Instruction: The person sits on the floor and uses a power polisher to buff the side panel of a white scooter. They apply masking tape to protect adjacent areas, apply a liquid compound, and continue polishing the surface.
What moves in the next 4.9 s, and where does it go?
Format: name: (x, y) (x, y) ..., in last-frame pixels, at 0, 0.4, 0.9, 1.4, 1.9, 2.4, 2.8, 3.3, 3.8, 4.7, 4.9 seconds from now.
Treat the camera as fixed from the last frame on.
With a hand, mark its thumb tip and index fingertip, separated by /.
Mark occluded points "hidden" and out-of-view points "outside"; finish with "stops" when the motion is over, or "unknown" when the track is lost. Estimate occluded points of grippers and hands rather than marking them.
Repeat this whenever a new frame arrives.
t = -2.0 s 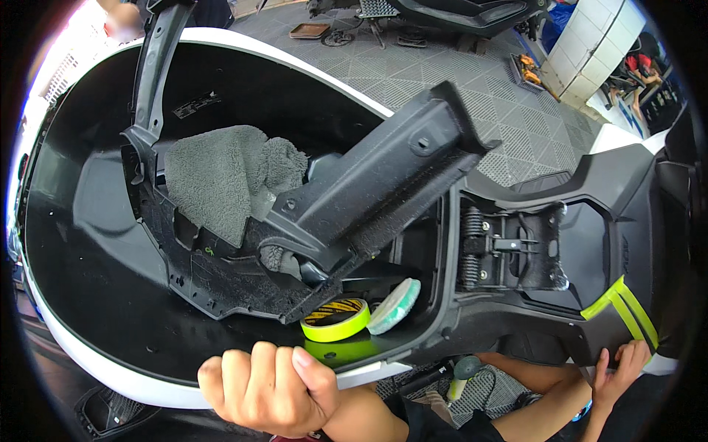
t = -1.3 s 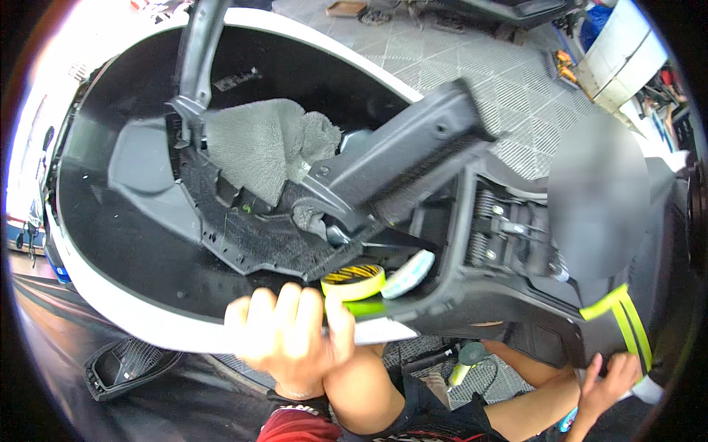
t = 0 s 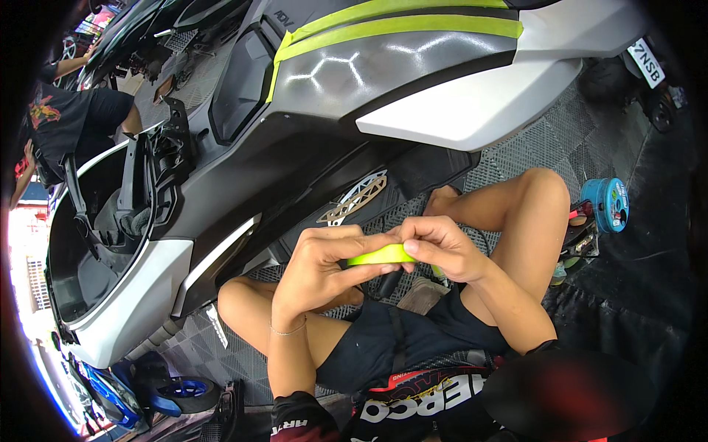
roll of neon yellow masking tape: (382, 255) (391, 253) (394, 247) (404, 238) (404, 210) (413, 201) (414, 195) (415, 197) (417, 208) (397, 229) (420, 183)
left hand: (385, 272)/(390, 238) (385, 265)/(387, 240) (385, 260)/(385, 230) (381, 247)/(382, 220) (396, 212)/(386, 209) (399, 219)/(395, 192) (396, 230)/(389, 215) (400, 230)/(392, 216) (394, 236)/(389, 229) (334, 216)/(336, 210) (308, 159)/(310, 154)
right hand: (407, 244)/(394, 256) (414, 251)/(399, 259) (415, 257)/(404, 255) (430, 252)/(417, 255) (420, 227)/(425, 202) (418, 228)/(430, 204) (417, 234)/(433, 217) (417, 237)/(434, 222) (412, 240)/(427, 231) (384, 274)/(382, 246) (425, 233)/(381, 199)

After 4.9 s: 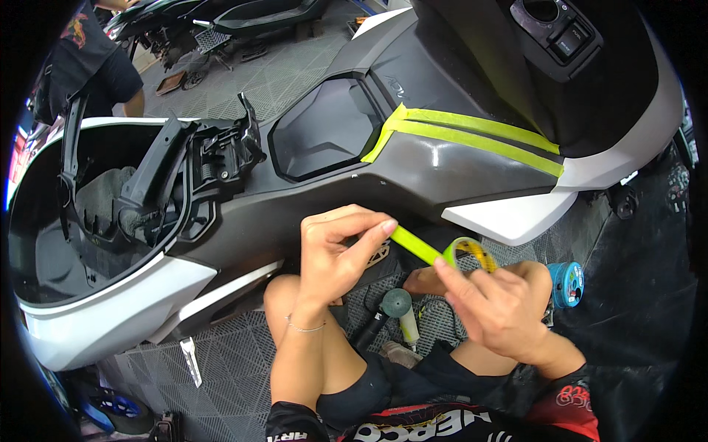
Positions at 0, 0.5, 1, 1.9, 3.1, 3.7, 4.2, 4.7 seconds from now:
roll of neon yellow masking tape: (470, 263) (494, 236) (509, 236) (509, 233) (502, 230) (502, 225) (499, 240) (464, 276)
left hand: (390, 226)/(390, 222) (368, 187)/(365, 178) (370, 188)/(364, 184) (368, 187)/(361, 185) (386, 211)/(377, 178) (427, 232)/(415, 201) (424, 207)/(412, 188) (424, 210)/(404, 210)
right hand: (465, 301)/(442, 271) (473, 275)/(446, 228) (464, 255)/(450, 213) (465, 252)/(448, 211) (467, 253)/(446, 206) (459, 247)/(457, 203) (452, 239)/(461, 240) (427, 295)/(430, 289)

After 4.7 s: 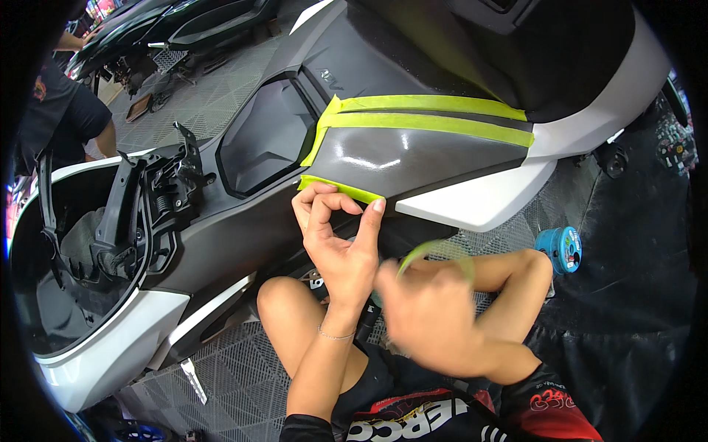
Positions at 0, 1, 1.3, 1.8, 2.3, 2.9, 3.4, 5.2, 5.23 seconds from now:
roll of neon yellow masking tape: (436, 269) (518, 312) (565, 193) (551, 175) (550, 179) (547, 180) (548, 180) (552, 185) (552, 184)
left hand: (380, 205)/(357, 208) (410, 283)/(409, 279) (407, 241)/(404, 236) (392, 217)/(383, 221) (393, 213)/(385, 217) (392, 209)/(384, 216) (391, 211)/(384, 217) (468, 249)/(466, 199) (468, 249)/(466, 199)
right hand: (399, 293)/(400, 286) (519, 356)/(503, 317) (554, 233)/(538, 208) (512, 186)/(536, 190) (508, 177)/(529, 188) (506, 175)/(524, 189) (505, 174)/(525, 188) (498, 177)/(519, 194) (498, 178)/(519, 195)

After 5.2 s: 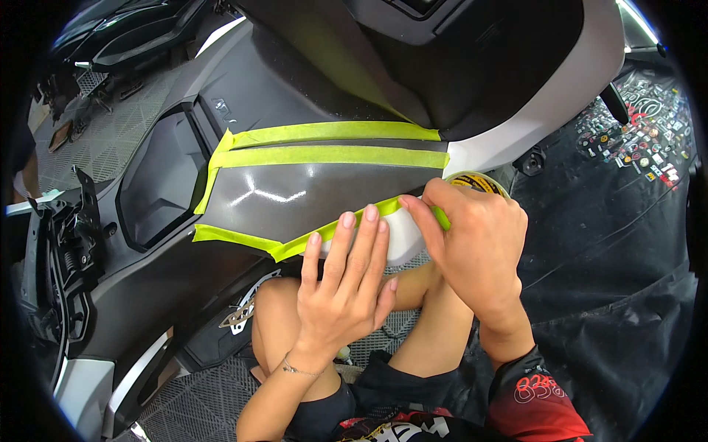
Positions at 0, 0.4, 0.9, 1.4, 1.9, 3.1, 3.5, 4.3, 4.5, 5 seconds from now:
roll of neon yellow masking tape: (473, 198) (473, 194) (473, 194) (501, 183) (497, 176) (496, 168) (500, 168) (511, 248) (500, 287) (432, 315)
left hand: (386, 276)/(378, 225) (390, 273)/(379, 221) (410, 269)/(398, 214) (404, 267)/(394, 212) (402, 267)/(393, 214) (428, 250)/(425, 205) (430, 246)/(431, 198) (429, 246)/(434, 190) (427, 233)/(440, 176) (415, 239)/(436, 178)
right hand: (411, 199)/(436, 213) (416, 195)/(439, 207) (418, 199)/(437, 204) (477, 226)/(446, 195) (471, 217)/(443, 186) (469, 214)/(455, 183) (463, 200)/(460, 174) (493, 259)/(496, 256) (496, 282)/(501, 277) (435, 305)/(432, 311)

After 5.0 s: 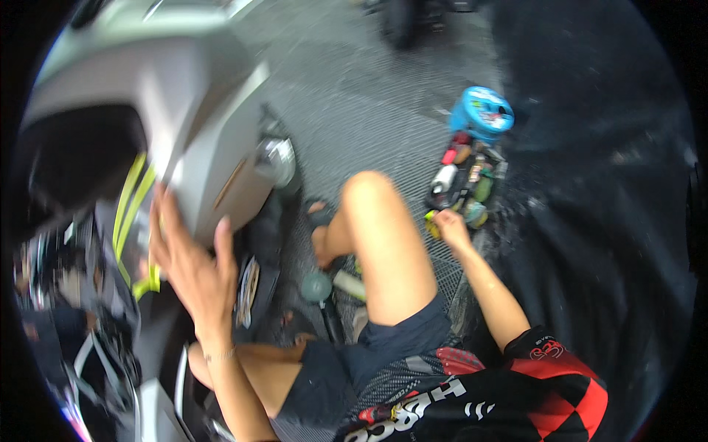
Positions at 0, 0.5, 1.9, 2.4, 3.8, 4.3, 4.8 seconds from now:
squeeze bottle of polishing compound: (351, 285) (351, 285) (130, 318) (93, 317) (350, 285) (358, 273) (365, 295)
black power polisher with green pad: (325, 306) (326, 308) hidden (298, 317) (298, 317) (326, 310) (324, 307)
left hand: (220, 224)/(167, 190) (346, 323)/(337, 326) (236, 315)/(203, 292) (227, 265)/(184, 254) (179, 287)/(146, 286) (323, 294)/(304, 294) (330, 304)/(312, 290)
right hand: (432, 212)/(434, 219) (454, 157)/(458, 148) (142, 357)/(111, 226) (105, 294)/(80, 247) (342, 252)/(322, 283) (353, 263)/(350, 275) (366, 263)/(367, 253)

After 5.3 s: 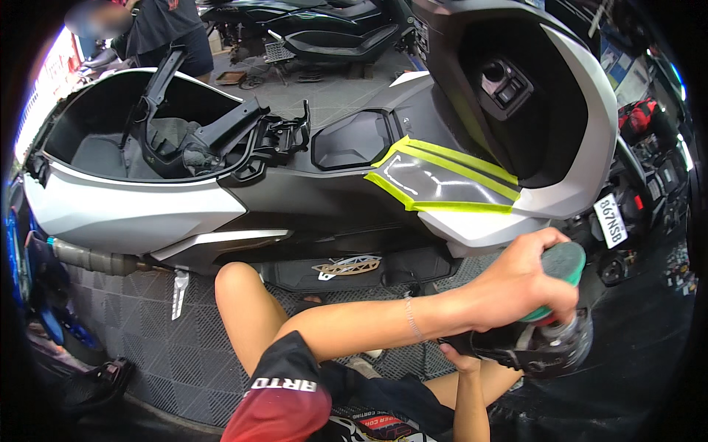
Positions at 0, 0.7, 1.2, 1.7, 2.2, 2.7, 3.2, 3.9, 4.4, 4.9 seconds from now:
black power polisher with green pad: (537, 337) (475, 229) (447, 200) (501, 209) (481, 198) (459, 190) (456, 186) (464, 180) (486, 173) (484, 173)
left hand: (565, 306)/(560, 262) (474, 291)/(484, 257) (456, 238)/(464, 224) (460, 248)/(502, 230) (488, 249)/(507, 220) (476, 214)/(496, 194) (475, 210)/(493, 191) (485, 207)/(507, 185) (507, 187)/(541, 155) (508, 177)/(541, 159)
right hand: (434, 359)/(457, 320) (448, 347)/(481, 296) (424, 325)/(458, 271) (449, 356)/(481, 307) (479, 337)/(497, 302) (471, 309)/(498, 274) (469, 297)/(498, 255) (487, 290)/(512, 242) (536, 234)/(539, 169) (533, 231)/(532, 165)

